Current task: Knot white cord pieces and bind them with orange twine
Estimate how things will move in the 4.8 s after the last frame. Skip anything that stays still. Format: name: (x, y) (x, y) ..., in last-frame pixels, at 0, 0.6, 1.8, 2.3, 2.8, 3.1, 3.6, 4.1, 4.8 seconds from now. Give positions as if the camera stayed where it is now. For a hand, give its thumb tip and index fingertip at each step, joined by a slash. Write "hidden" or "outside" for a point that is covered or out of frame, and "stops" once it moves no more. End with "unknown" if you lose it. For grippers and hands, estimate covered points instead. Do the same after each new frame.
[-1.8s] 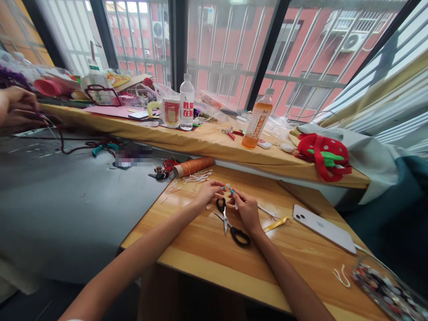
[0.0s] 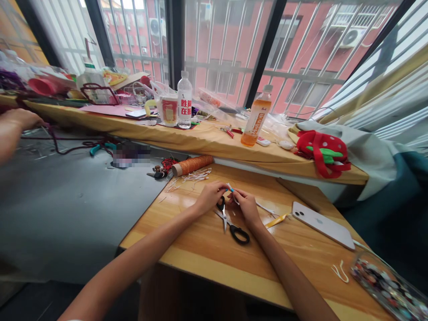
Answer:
bundle of white cord pieces: (231, 190) (231, 191) (230, 191) (232, 194) (232, 194) (230, 196) (230, 197) (226, 196) (224, 196)

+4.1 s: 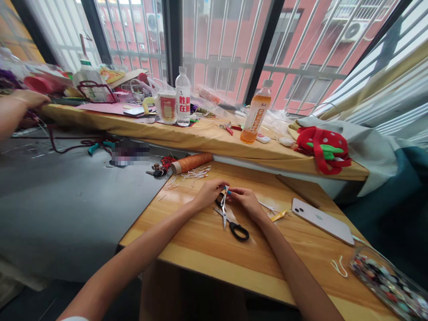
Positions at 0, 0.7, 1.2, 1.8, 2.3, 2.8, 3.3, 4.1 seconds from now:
left hand: (224, 187)/(230, 187) (223, 187)/(229, 187) (223, 188)/(229, 187) (219, 186)/(224, 188) (218, 185)/(222, 182) (218, 189)/(224, 189) stops
right hand: (228, 193)/(225, 190) (228, 195)/(225, 192) (232, 194)/(229, 195) (238, 192)/(235, 195) (238, 192)/(236, 195) (235, 194)/(231, 191) (232, 193)/(228, 195) (230, 196)/(229, 198)

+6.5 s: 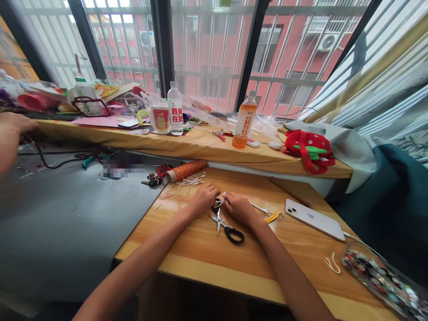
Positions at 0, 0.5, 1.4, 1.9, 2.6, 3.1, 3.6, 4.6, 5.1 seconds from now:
black-handled scissors: (222, 223) (222, 223) (222, 223) (222, 223) (222, 223) (218, 211) (223, 206) stops
bundle of white cord pieces: (221, 198) (218, 199) (224, 188) (221, 182) (208, 176) (210, 178) (210, 178) (209, 187) (209, 188)
left hand: (218, 194)/(219, 195) (216, 196)/(218, 196) (215, 183)/(216, 185) (220, 188)/(221, 189) (203, 173)/(205, 176) (205, 175)/(205, 178) (205, 174)/(206, 180) (208, 179)/(204, 189) (209, 181)/(206, 191)
right hand: (226, 200)/(225, 202) (222, 202)/(220, 206) (229, 194)/(223, 193) (233, 194)/(229, 194) (238, 211)/(233, 207) (226, 214)/(222, 210) (228, 213)/(222, 200) (220, 209)/(221, 213) (220, 209)/(229, 218)

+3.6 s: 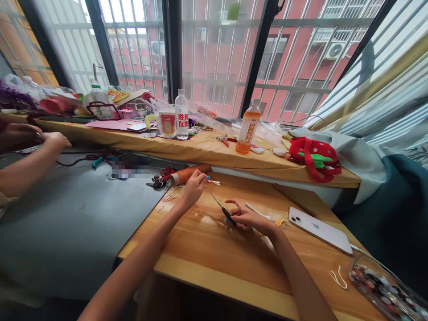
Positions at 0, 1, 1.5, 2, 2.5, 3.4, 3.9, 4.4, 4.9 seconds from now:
bundle of white cord pieces: (213, 182) (211, 191) (211, 193) (212, 193) (214, 190) (214, 195) (213, 189) (221, 197) (222, 205)
left hand: (207, 178)/(208, 184) (210, 183)/(206, 193) (211, 186)/(208, 195) (211, 186)/(207, 195) (209, 182)/(209, 190) (214, 189)/(210, 196) (209, 182)/(210, 189) (219, 191)/(218, 199) (225, 200)/(223, 208)
right hand: (229, 218)/(224, 205) (221, 214)/(222, 218) (222, 213)/(230, 223) (221, 214)/(230, 221) (225, 212)/(228, 223) (222, 216)/(231, 225) (223, 217)/(223, 215) (226, 198)/(223, 201) (229, 201)/(231, 207)

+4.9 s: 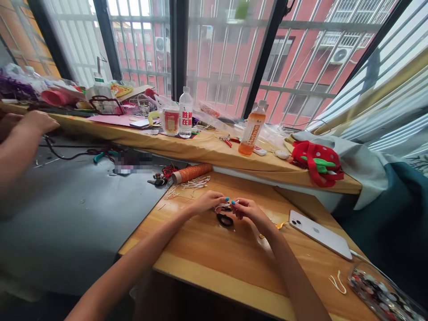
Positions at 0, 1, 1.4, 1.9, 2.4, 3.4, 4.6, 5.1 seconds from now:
bundle of white cord pieces: (225, 206) (228, 203) (227, 203) (223, 208) (222, 208) (227, 198) (254, 191) (256, 193)
left hand: (228, 201)/(225, 209) (229, 203)/(229, 202) (226, 199)/(228, 199) (228, 198)/(230, 202) (230, 199)/(229, 198) (228, 199)/(228, 193) (213, 184)/(212, 185) (216, 177)/(216, 175)
right hand: (231, 202)/(233, 208) (233, 198)/(232, 207) (233, 197)/(230, 203) (234, 197)/(231, 200) (233, 197)/(229, 201) (226, 204)/(223, 203) (249, 195)/(248, 193) (253, 193)/(252, 192)

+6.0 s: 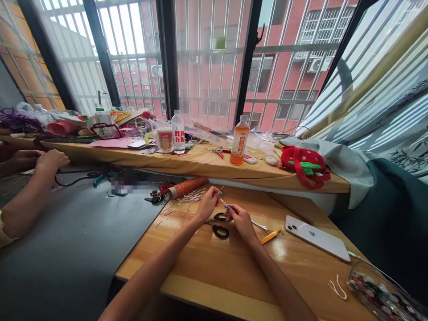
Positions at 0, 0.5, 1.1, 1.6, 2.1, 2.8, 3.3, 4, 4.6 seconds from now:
bundle of white cord pieces: (227, 206) (228, 205) (233, 201) (225, 211) (234, 209) (236, 208) (227, 211) (231, 204) (231, 211)
short piece of orange twine: (221, 190) (229, 200) (226, 203) (223, 209) (200, 220) (198, 232) (192, 207) (192, 230) (185, 230)
left hand: (220, 193)/(220, 196) (229, 201)/(225, 203) (229, 203)/(234, 208) (225, 210)/(225, 216) (230, 215)/(233, 215) (232, 215)/(235, 217) (225, 211)/(224, 213) (229, 206)/(233, 202) (227, 214)/(233, 219)
right hand: (227, 206)/(225, 207) (229, 204)/(225, 206) (238, 199)/(238, 203) (227, 207)/(224, 213) (235, 203)/(235, 211) (236, 204)/(235, 210) (230, 208)/(226, 212) (237, 201)/(234, 205) (233, 208)/(235, 213)

